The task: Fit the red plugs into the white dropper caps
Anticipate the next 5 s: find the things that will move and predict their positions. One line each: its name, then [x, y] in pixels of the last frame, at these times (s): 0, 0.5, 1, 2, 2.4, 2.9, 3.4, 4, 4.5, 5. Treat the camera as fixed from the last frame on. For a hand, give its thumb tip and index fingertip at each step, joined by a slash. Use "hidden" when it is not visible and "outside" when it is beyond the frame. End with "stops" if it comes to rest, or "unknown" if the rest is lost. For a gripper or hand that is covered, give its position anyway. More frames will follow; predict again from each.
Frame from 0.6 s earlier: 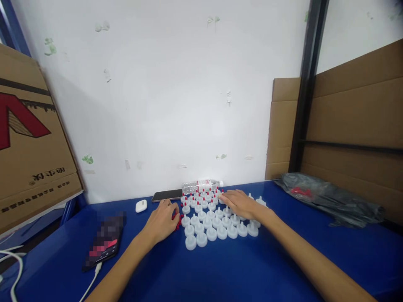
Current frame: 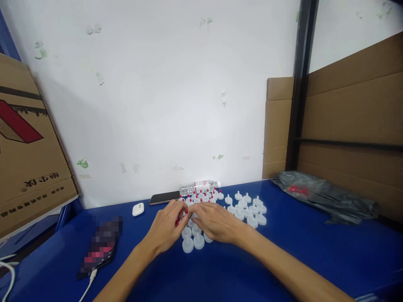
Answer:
white dropper cap: [192, 220] [216, 193] hidden hidden hidden hidden hidden hidden hidden hidden
white dropper cap: hidden hidden hidden [196, 219] [196, 220] [225, 184] hidden hidden hidden hidden
white dropper cap: hidden hidden hidden hidden hidden hidden hidden hidden [205, 198] [194, 215]
left hand: [188, 213]/[187, 215] [167, 197]/[161, 211] [173, 209]/[169, 214] [185, 215]/[186, 213] [189, 216]/[187, 224] [170, 199]/[164, 212] [174, 204]/[171, 214] [175, 206]/[170, 222] [177, 204]/[177, 217] [189, 214]/[184, 221]
right hand: [195, 220]/[190, 216] [215, 194]/[211, 193] [217, 189]/[221, 199] [195, 221]/[194, 218] [190, 227]/[195, 223] [223, 180]/[220, 181] [222, 186]/[228, 196] [205, 204]/[214, 215] [204, 202]/[200, 197] [196, 218]/[187, 213]

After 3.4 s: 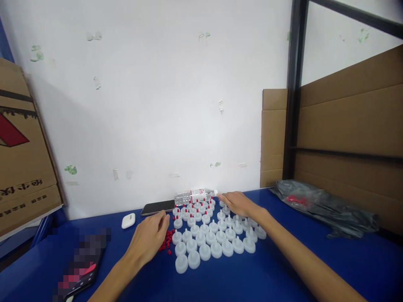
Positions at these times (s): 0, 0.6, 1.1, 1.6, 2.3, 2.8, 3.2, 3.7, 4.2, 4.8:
white dropper cap: hidden hidden [201, 209] [189, 229] [206, 210] [210, 210] [210, 213] stops
left hand: [168, 216]/[164, 228] [169, 219]/[163, 236] [172, 216]/[171, 231] [184, 228]/[178, 236] [164, 206]/[161, 219] [171, 215]/[169, 227] [173, 218]/[171, 230] [173, 220]/[171, 231] [175, 223]/[173, 232] [176, 225]/[173, 234]
right hand: [219, 195]/[225, 207] [201, 216]/[211, 228] [200, 214]/[196, 208] [191, 233]/[182, 227] [205, 210]/[207, 217] [209, 209]/[214, 216] [212, 213]/[212, 216] [213, 209]/[209, 207] [215, 212]/[209, 214] [217, 213]/[208, 214]

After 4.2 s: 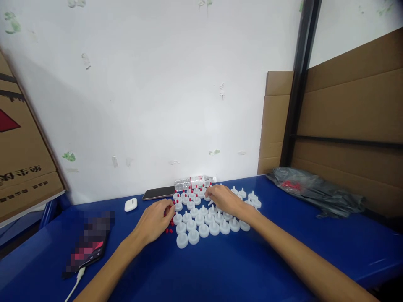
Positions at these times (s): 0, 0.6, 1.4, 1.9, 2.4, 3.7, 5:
left hand: [175, 206]/[173, 214] [176, 207]/[174, 215] [176, 208]/[175, 215] [176, 206]/[178, 212] [171, 207]/[176, 200] [169, 205]/[175, 205] [168, 200]/[164, 212]
right hand: [213, 196]/[207, 198] [215, 197]/[206, 198] [218, 200]/[208, 199] [220, 202]/[209, 202] [218, 198]/[206, 200] [203, 201]/[204, 196] [208, 193]/[216, 201]

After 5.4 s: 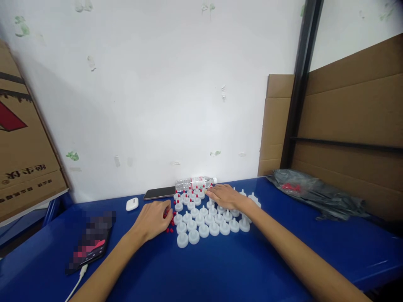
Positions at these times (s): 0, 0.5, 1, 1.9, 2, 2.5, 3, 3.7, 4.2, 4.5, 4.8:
white dropper cap: hidden hidden hidden hidden hidden hidden hidden [186, 211] [224, 181] hidden hidden
left hand: [170, 209]/[167, 214] [175, 207]/[172, 204] [183, 210]/[182, 218] [167, 202]/[162, 214] [167, 203]/[163, 213] [171, 207]/[172, 209] [169, 202]/[166, 213] [181, 209]/[180, 216] [164, 194]/[157, 206] [171, 201]/[167, 212] [169, 203]/[168, 213]
right hand: [206, 193]/[207, 194] [197, 202]/[191, 202] [190, 215]/[187, 217] [214, 186]/[219, 198] [214, 186]/[221, 199] [211, 183]/[216, 194] [207, 181]/[211, 187] [181, 218]/[185, 212] [218, 179]/[221, 179] [225, 177]/[227, 186] [224, 178]/[224, 186]

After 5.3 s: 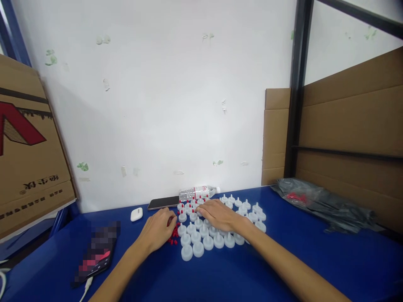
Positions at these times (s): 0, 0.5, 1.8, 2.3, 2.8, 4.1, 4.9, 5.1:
left hand: [175, 216]/[175, 223] [181, 211]/[181, 215] [174, 212]/[171, 220] [175, 215]/[172, 220] [174, 215]/[174, 221] [188, 210]/[183, 225] [177, 217]/[173, 225] [178, 214]/[179, 215]
right hand: [201, 209]/[204, 218] [197, 216]/[197, 211] [232, 198]/[227, 194] [232, 203]/[231, 204] [204, 208]/[202, 209] [191, 221]/[194, 222] [240, 191]/[238, 192] [240, 186]/[238, 189]

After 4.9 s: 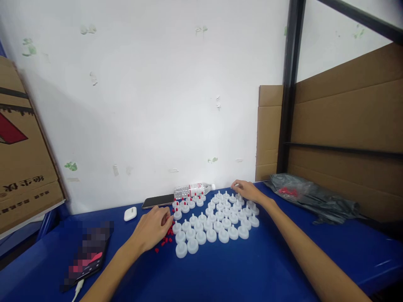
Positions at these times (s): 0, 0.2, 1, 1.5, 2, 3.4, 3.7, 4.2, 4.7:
left hand: [171, 216]/[167, 223] [173, 212]/[174, 213] [179, 213]/[186, 211] [177, 214]/[187, 209] [178, 206]/[177, 217] [166, 213]/[166, 219] [165, 212]/[165, 219] stops
right hand: [235, 188]/[232, 188] [234, 183]/[232, 186] [184, 218]/[180, 200] [186, 220]/[179, 203] [194, 207]/[186, 198] [203, 197]/[210, 208] [202, 197]/[209, 208] [196, 191]/[210, 205] [201, 188]/[201, 192]

